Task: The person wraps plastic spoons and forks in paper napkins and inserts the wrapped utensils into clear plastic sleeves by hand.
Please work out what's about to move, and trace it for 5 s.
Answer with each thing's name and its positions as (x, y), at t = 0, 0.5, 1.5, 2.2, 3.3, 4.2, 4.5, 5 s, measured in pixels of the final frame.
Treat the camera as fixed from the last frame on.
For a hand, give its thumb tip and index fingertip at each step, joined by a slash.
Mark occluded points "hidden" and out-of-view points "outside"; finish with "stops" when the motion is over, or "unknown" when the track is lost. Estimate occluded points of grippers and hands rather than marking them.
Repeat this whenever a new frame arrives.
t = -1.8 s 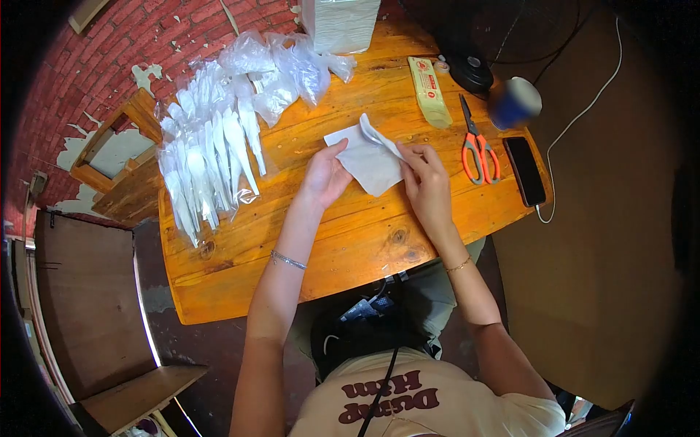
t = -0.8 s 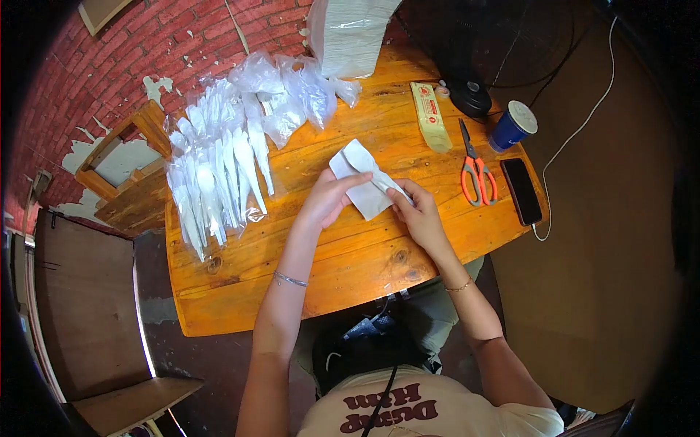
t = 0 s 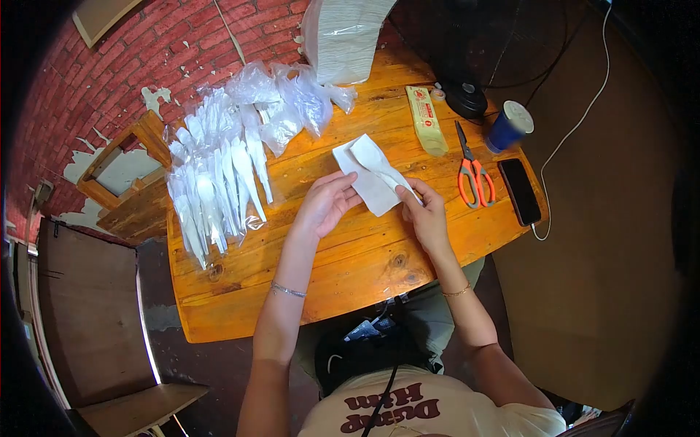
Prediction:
white plastic spoon and fork with paper napkin: (372, 174) (364, 174) (355, 176) (357, 170) (344, 166) (336, 161) (339, 161) (379, 180)
left hand: (351, 173)/(361, 170) (351, 178)/(360, 171) (351, 175)/(355, 170) (354, 182)/(356, 178) (348, 173)/(356, 167) (342, 172)/(344, 165) (344, 173)/(348, 166) (384, 193)/(384, 183)
right hand: (400, 190)/(395, 188) (397, 191)/(393, 170) (386, 193)/(382, 186) (383, 194)/(377, 189) (376, 192)/(366, 201) (423, 166)/(424, 162) (442, 160)/(442, 152) (435, 156)/(440, 151)

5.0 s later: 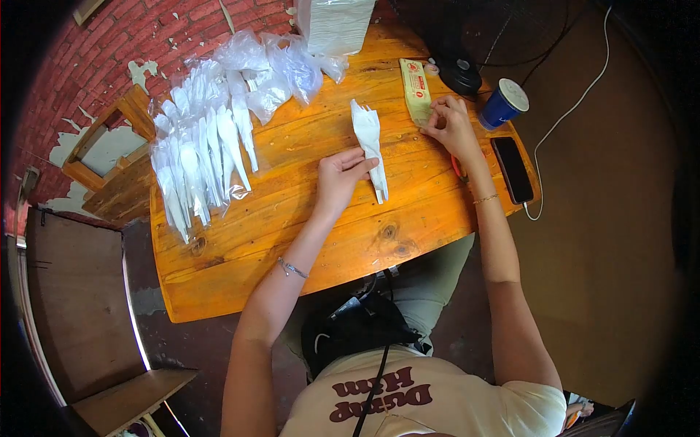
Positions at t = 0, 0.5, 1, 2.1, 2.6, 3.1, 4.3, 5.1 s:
white plastic spoon and fork with paper napkin: (370, 147) (370, 147) (371, 139) (356, 140) (370, 147) (435, 128) (341, 127) (319, 125)
clear plastic sleeve: (421, 115) (424, 136) (401, 195) (405, 36) (464, 117) (442, 152) (367, 146) (355, 126)
orange-handled scissors: (458, 165) (458, 165) (458, 165) (458, 165) (458, 165) (467, 135) (458, 136) (458, 136)
left hand: (375, 161)/(374, 151) (374, 162)/(375, 152) (372, 150)/(378, 145) (360, 153)/(362, 146) (370, 159)/(372, 151) (439, 136)/(441, 132) (342, 140)/(351, 132) (325, 137)/(328, 132)
right hand: (427, 127)/(433, 122) (433, 161)/(438, 159) (394, 195)/(398, 178) (461, 38)/(450, 32) (461, 119)/(480, 125) (461, 172)/(472, 160) (365, 132)/(358, 125) (345, 152)/(349, 154)

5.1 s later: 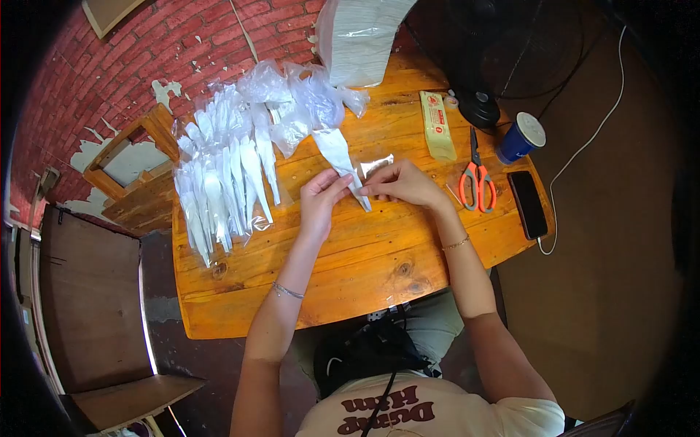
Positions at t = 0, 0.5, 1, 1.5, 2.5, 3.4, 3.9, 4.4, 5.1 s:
white plastic spoon and fork with paper napkin: (340, 164) (357, 162) (380, 136) (357, 156) (398, 119) (385, 126) (369, 133) (381, 147) (379, 149)
clear plastic sleeve: (375, 167) (361, 180) (354, 168) (347, 185) (359, 184) (353, 194) (349, 199) (348, 207) (350, 212)
left hand: (346, 176)/(349, 170) (341, 172)/(339, 162) (343, 175)/(344, 170) (356, 188)/(350, 180) (358, 190)/(344, 163) (350, 179)/(341, 163) (352, 181)/(336, 160) (357, 185)/(341, 162) (359, 182)/(361, 183)
right hand: (365, 193)/(368, 193) (372, 190)/(364, 193) (379, 162)/(368, 162) (369, 185)/(362, 185) (383, 155)/(373, 151) (366, 161)/(362, 157) (354, 173)/(351, 169) (382, 143)/(381, 139) (382, 142)/(379, 143)

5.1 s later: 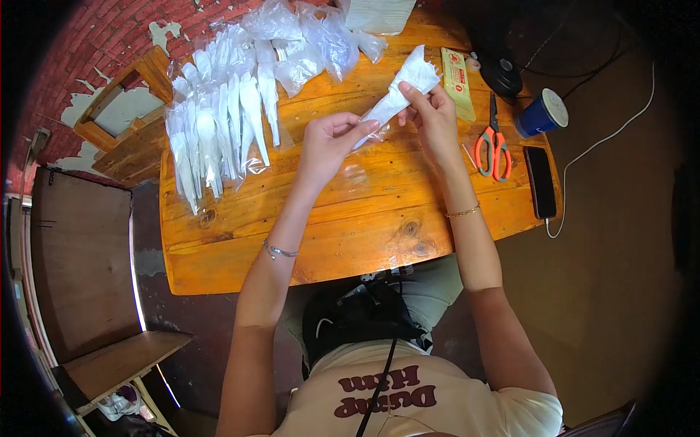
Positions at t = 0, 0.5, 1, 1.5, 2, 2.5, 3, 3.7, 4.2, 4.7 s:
white plastic spoon and fork with paper napkin: (399, 93) (439, 19) (416, 76) (405, 76) (399, 84) (401, 90) (399, 94) (393, 104) (418, 79) (420, 85)
clear plastic sleeve: (359, 158) (391, 115) (378, 159) (371, 172) (369, 176) (367, 173) (363, 177) (374, 171) (388, 150) (395, 149)
left hand: (373, 126)/(374, 128) (430, 45)/(431, 39) (411, 82)/(409, 66) (410, 89)/(416, 91) (404, 89)/(406, 83) (404, 94)/(400, 79) (402, 91)/(407, 113) (365, 72)/(414, 93) (409, 121)/(415, 131) (405, 109)/(409, 118)
right hand: (404, 85)/(400, 87) outside (417, 62)/(412, 52) (419, 49)/(411, 35) (425, 55)/(426, 43) (430, 67)/(429, 48) (424, 75)/(425, 58) (417, 107)/(426, 98) (437, 90)/(448, 82) (438, 104)/(449, 94)

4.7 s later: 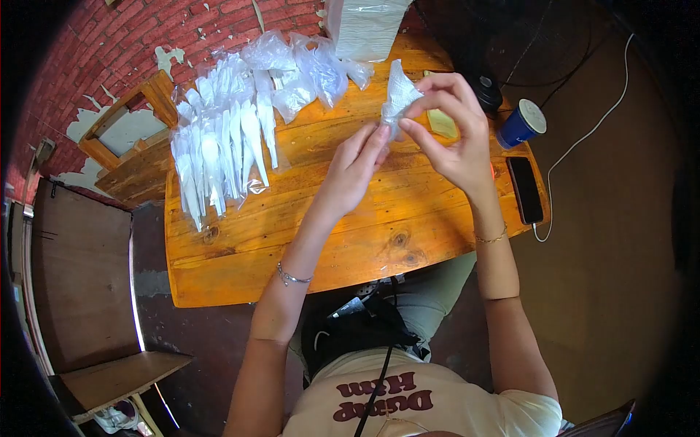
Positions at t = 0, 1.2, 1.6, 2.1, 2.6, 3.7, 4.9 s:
white plastic spoon and fork with paper napkin: (396, 107) (387, 133) (372, 132) (374, 130) (377, 118) (374, 125) (370, 128)
clear plastic sleeve: (377, 164) (356, 195) (357, 200) (357, 198) (357, 180) (359, 177) (350, 197)
left hand: (384, 129)/(390, 137) (389, 134)/(396, 129) (378, 126)/(386, 119) (383, 135)/(387, 116) (384, 140)/(388, 136) (385, 145)/(379, 142) (383, 142)/(391, 161)
right hand: (411, 122)/(419, 113) (404, 105)/(396, 86) (406, 119)/(411, 104) (394, 125)/(400, 116) (395, 115)/(402, 105) (393, 126)/(401, 117) (388, 130)/(397, 119)

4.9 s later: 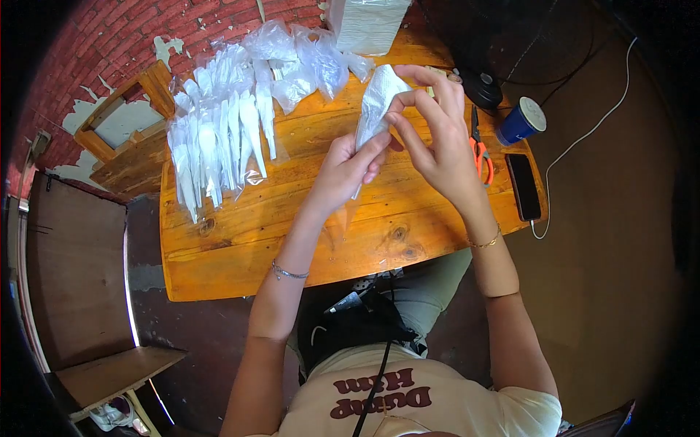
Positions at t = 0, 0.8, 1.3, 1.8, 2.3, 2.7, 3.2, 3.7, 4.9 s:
white plastic spoon and fork with paper napkin: (374, 118) (377, 116) (381, 118) (387, 113) (372, 146) (378, 132) (361, 136) (359, 139) (347, 154)
clear plastic sleeve: (352, 188) (363, 169) (365, 169) (365, 178) (360, 200) (347, 196) (352, 193) (352, 192) (345, 210)
left hand: (386, 133)/(394, 153) (385, 137)/(387, 138) (393, 145)/(388, 126) (384, 137)/(394, 139) (374, 147)/(393, 156) (379, 143)/(380, 136) (354, 127)/(368, 130) (355, 128)/(367, 129) (314, 131)/(383, 139)
right hand: (393, 120)/(403, 110) (400, 118)/(407, 107) (401, 120)/(406, 111) (405, 112)/(409, 97) (384, 115)/(377, 91) (389, 116)/(389, 91) (396, 108)/(399, 91) (381, 134)/(389, 124) (386, 157)/(386, 147)

